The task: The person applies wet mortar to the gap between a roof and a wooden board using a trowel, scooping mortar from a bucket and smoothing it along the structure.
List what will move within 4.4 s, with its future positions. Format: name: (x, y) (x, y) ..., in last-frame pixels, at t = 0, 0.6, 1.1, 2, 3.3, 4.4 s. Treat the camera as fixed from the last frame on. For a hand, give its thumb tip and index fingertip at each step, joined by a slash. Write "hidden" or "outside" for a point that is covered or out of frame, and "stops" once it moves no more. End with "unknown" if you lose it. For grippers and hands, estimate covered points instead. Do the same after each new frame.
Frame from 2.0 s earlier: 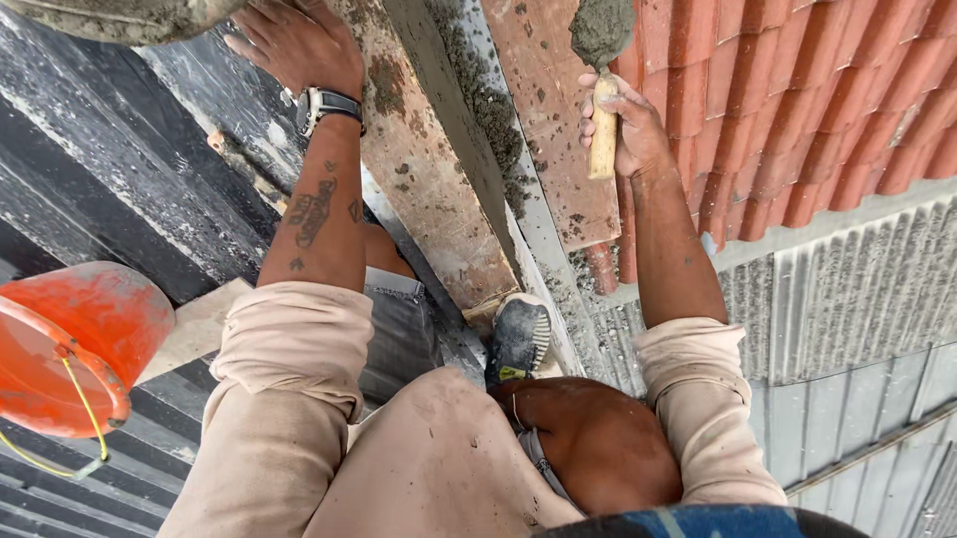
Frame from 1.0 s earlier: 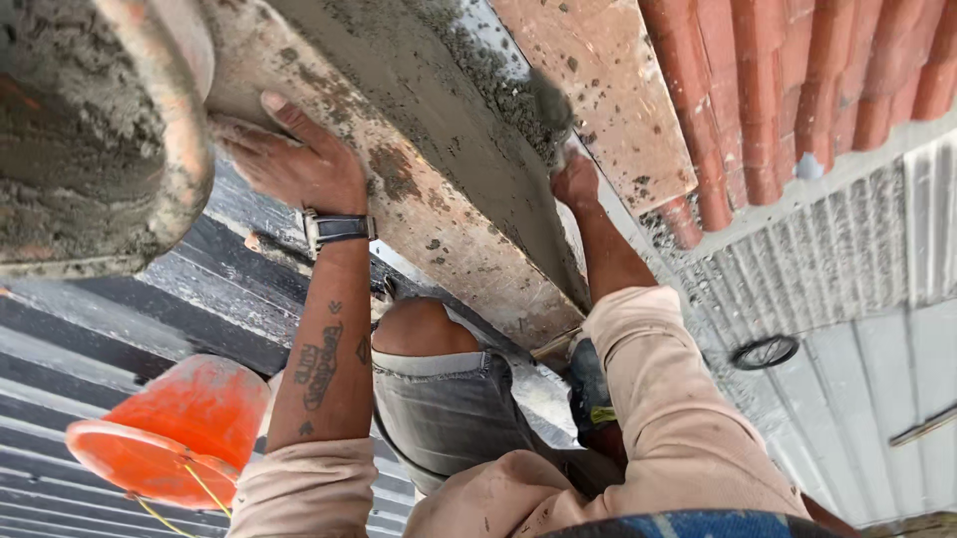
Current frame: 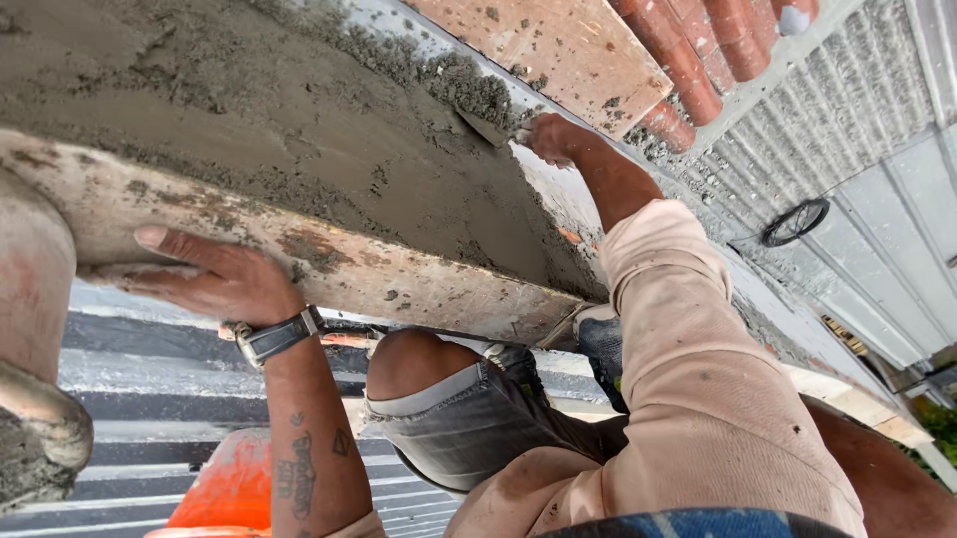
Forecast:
trowel with wooden handle: (493, 129) (516, 142) (457, 94) (480, 157) (481, 141) (275, 457)
left hand: (166, 241)/(115, 279) (171, 226)/(119, 263) (174, 230)/(124, 269) (209, 224)/(195, 222) (172, 259)/(127, 293) (240, 236)/(208, 251)
right hand: (518, 125)/(530, 132) (545, 151)/(544, 140) (475, 112)/(488, 126) (500, 176)/(509, 165) (504, 144)/(502, 152) (445, 442)/(405, 427)

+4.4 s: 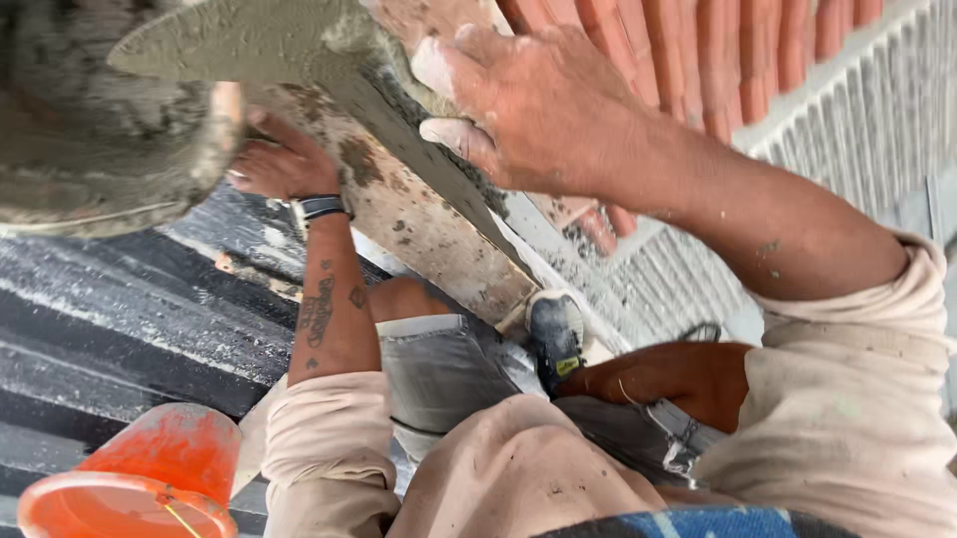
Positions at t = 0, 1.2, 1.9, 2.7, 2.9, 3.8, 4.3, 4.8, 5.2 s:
trowel with wooden handle: (321, 48) (213, 65) outside (462, 134) (476, 129) (454, 110) (550, 54) (450, 135) (455, 116)
left hand: (257, 107)/(216, 124) (326, 102)/(324, 114) (238, 77)/(180, 101) (208, 63)/(159, 86) (195, 55)/(132, 101) (216, 43)/(147, 77) (217, 68)/(153, 91) (205, 65)/(138, 101) (217, 34)/(136, 69)
right hand: (442, 129)/(427, 56) (240, 77)/(282, 105) (501, 7)/(479, 6) (473, 155)/(481, 142) (493, 155)/(500, 156) (473, 129)/(466, 128) (520, 98)/(531, 85) (475, 143)/(473, 142) (479, 132)/(485, 137)

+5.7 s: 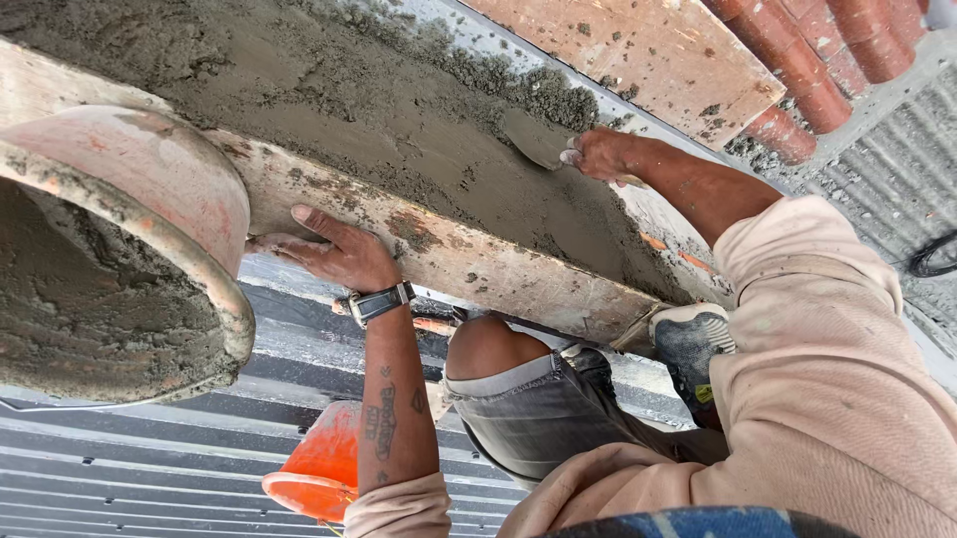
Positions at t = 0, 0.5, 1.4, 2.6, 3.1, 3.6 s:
trowel with wooden handle: (544, 146) (574, 115) (537, 176) (527, 81) (490, 49) (565, 104)
left hand: (304, 218)/(265, 245) (292, 216)/(250, 242) (307, 212)/(260, 234) (304, 215)/(267, 232) (305, 226)/(292, 225) (277, 251)/(234, 270)
right hand: (570, 159)/(581, 170) (598, 130)/(607, 135) (567, 186)/(587, 187) (555, 87)/(552, 69) (542, 68)/(526, 52) (596, 113)/(582, 100)

